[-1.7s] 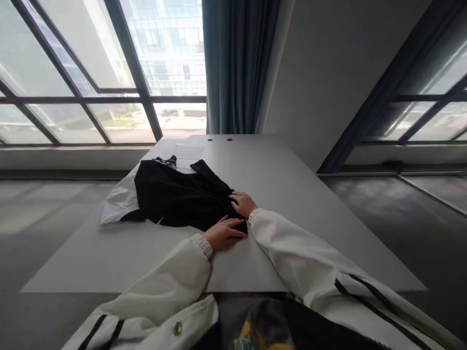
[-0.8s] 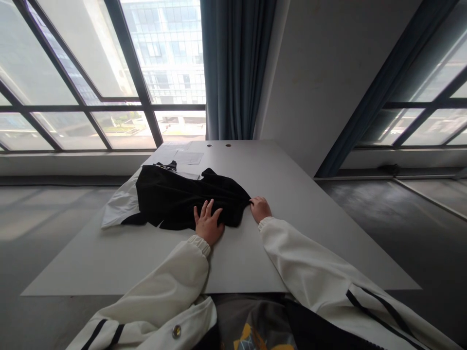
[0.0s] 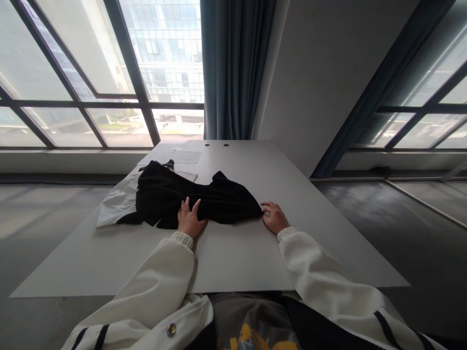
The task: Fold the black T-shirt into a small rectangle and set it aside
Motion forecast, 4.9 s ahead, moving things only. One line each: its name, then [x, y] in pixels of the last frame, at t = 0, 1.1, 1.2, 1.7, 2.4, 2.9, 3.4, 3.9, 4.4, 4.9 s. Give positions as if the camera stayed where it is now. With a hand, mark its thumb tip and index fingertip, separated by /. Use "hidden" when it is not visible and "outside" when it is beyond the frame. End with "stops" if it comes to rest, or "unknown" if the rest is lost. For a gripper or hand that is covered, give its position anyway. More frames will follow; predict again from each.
black T-shirt with pink lettering: [197, 199] [199, 204] [199, 205] [200, 204] [223, 206] [232, 208] [224, 211] [221, 212] [221, 214] [219, 210]
left hand: [206, 219]/[199, 201] [196, 220]/[197, 205] [196, 218]/[197, 206] [197, 216]/[198, 212] [206, 212]/[208, 212] [212, 215]/[214, 214] [176, 206]/[174, 210] [173, 206]/[175, 200] [194, 235]/[196, 209] [201, 224]/[200, 211]
right hand: [264, 214]/[261, 214] [239, 211]/[235, 205] [240, 211]/[236, 202] [243, 207]/[242, 203] [290, 204]/[291, 203] [298, 207]/[299, 204] [273, 214]/[268, 209] [265, 227]/[261, 211] [256, 232]/[249, 214] [240, 223]/[235, 211]

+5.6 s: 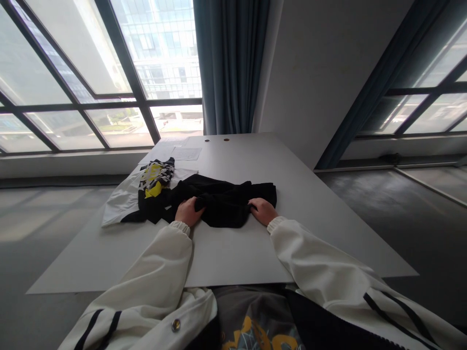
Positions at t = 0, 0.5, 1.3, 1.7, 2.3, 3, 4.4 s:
black T-shirt with pink lettering: [223, 201] [222, 202] [223, 199] [224, 198] [227, 201] [227, 213] [226, 218]
left hand: [204, 207]/[200, 201] [197, 202]/[196, 203] [196, 205]/[196, 199] [200, 217]/[198, 200] [199, 208]/[195, 209] [193, 200]/[189, 204] [195, 208]/[193, 207]
right hand: [251, 207]/[246, 206] [258, 204]/[252, 203] [262, 203]/[255, 192] [261, 201]/[256, 195] [268, 198]/[263, 199] [268, 198]/[267, 199] [274, 204]/[272, 203]

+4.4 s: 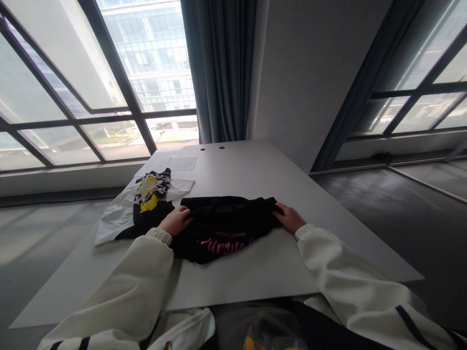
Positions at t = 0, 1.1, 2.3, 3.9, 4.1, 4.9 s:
black T-shirt with pink lettering: [225, 228] [220, 228] [219, 230] [223, 227] [224, 227] [227, 215]
left hand: [192, 219]/[191, 218] [169, 207]/[160, 198] [176, 208]/[175, 203] [173, 223]/[174, 216] [177, 224]/[180, 221] [182, 195]/[180, 197]
right hand: [272, 211]/[271, 210] [261, 208]/[258, 204] [261, 209]/[257, 204] [285, 199]/[283, 202] [290, 203]/[291, 207] unknown

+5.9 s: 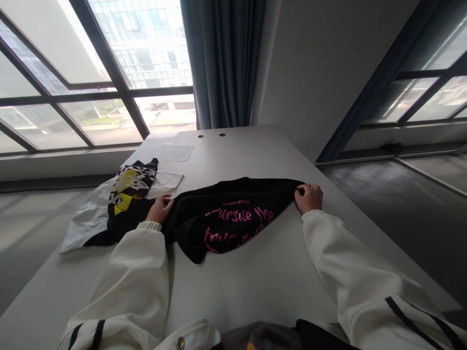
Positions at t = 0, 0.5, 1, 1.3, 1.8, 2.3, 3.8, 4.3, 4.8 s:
black T-shirt with pink lettering: [230, 213] [229, 214] [228, 213] [228, 208] [230, 197] [231, 181] [228, 176] stops
left hand: [174, 202]/[172, 197] [187, 220]/[191, 211] [207, 248]/[211, 229] [207, 228]/[209, 219] [209, 208]/[210, 200] [210, 186]/[211, 180] [198, 185]/[198, 195] [201, 197]/[201, 193] [209, 193]/[212, 190]
right hand: [297, 190]/[297, 188] [285, 200]/[284, 192] [261, 228]/[251, 215] [256, 221]/[249, 213] [252, 203]/[247, 199] [248, 185]/[244, 182] [224, 205]/[221, 197] [231, 193]/[227, 193] [227, 189]/[224, 192]

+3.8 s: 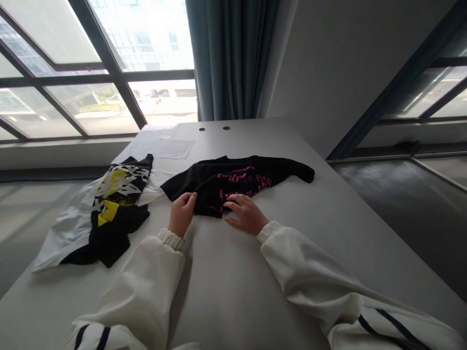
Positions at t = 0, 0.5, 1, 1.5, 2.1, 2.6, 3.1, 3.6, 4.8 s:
black T-shirt with pink lettering: [232, 182] [231, 182] [232, 180] [232, 178] [232, 178] [232, 177] [232, 184] [236, 182] [236, 170]
left hand: [196, 194]/[196, 204] [200, 208]/[200, 202] [210, 200]/[213, 197] [209, 200]/[208, 196] [204, 215]/[216, 204] [199, 202]/[199, 201] [205, 209]/[202, 209] [189, 196]/[187, 202] [204, 197]/[212, 186]
right hand: [227, 217]/[223, 207] [234, 200]/[230, 200] [230, 196]/[227, 199] [223, 206]/[223, 186] [228, 208]/[221, 195] [226, 207]/[219, 196] [225, 211]/[218, 199] [230, 193]/[227, 188] [244, 186]/[242, 184]

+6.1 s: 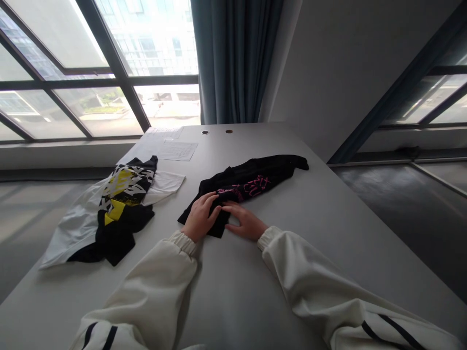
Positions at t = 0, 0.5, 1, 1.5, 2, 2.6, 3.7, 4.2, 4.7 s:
black T-shirt with pink lettering: [242, 185] [243, 184] [243, 183] [243, 184] [243, 183] [241, 187] [247, 209] [244, 210] [244, 210]
left hand: [219, 206]/[220, 196] [210, 195]/[213, 195] [211, 199]/[213, 196] [207, 196]/[213, 194] [207, 195]/[213, 194] [207, 201]/[207, 190] [178, 188]/[177, 188] [209, 199]/[209, 194] [223, 211]/[220, 200]
right hand: [224, 224]/[218, 210] [228, 207]/[224, 207] [251, 193]/[248, 194] [229, 215]/[227, 210] [239, 206]/[240, 209] [246, 202]/[246, 208] [266, 215]/[264, 214] [263, 210]/[256, 203] [270, 205]/[264, 203]

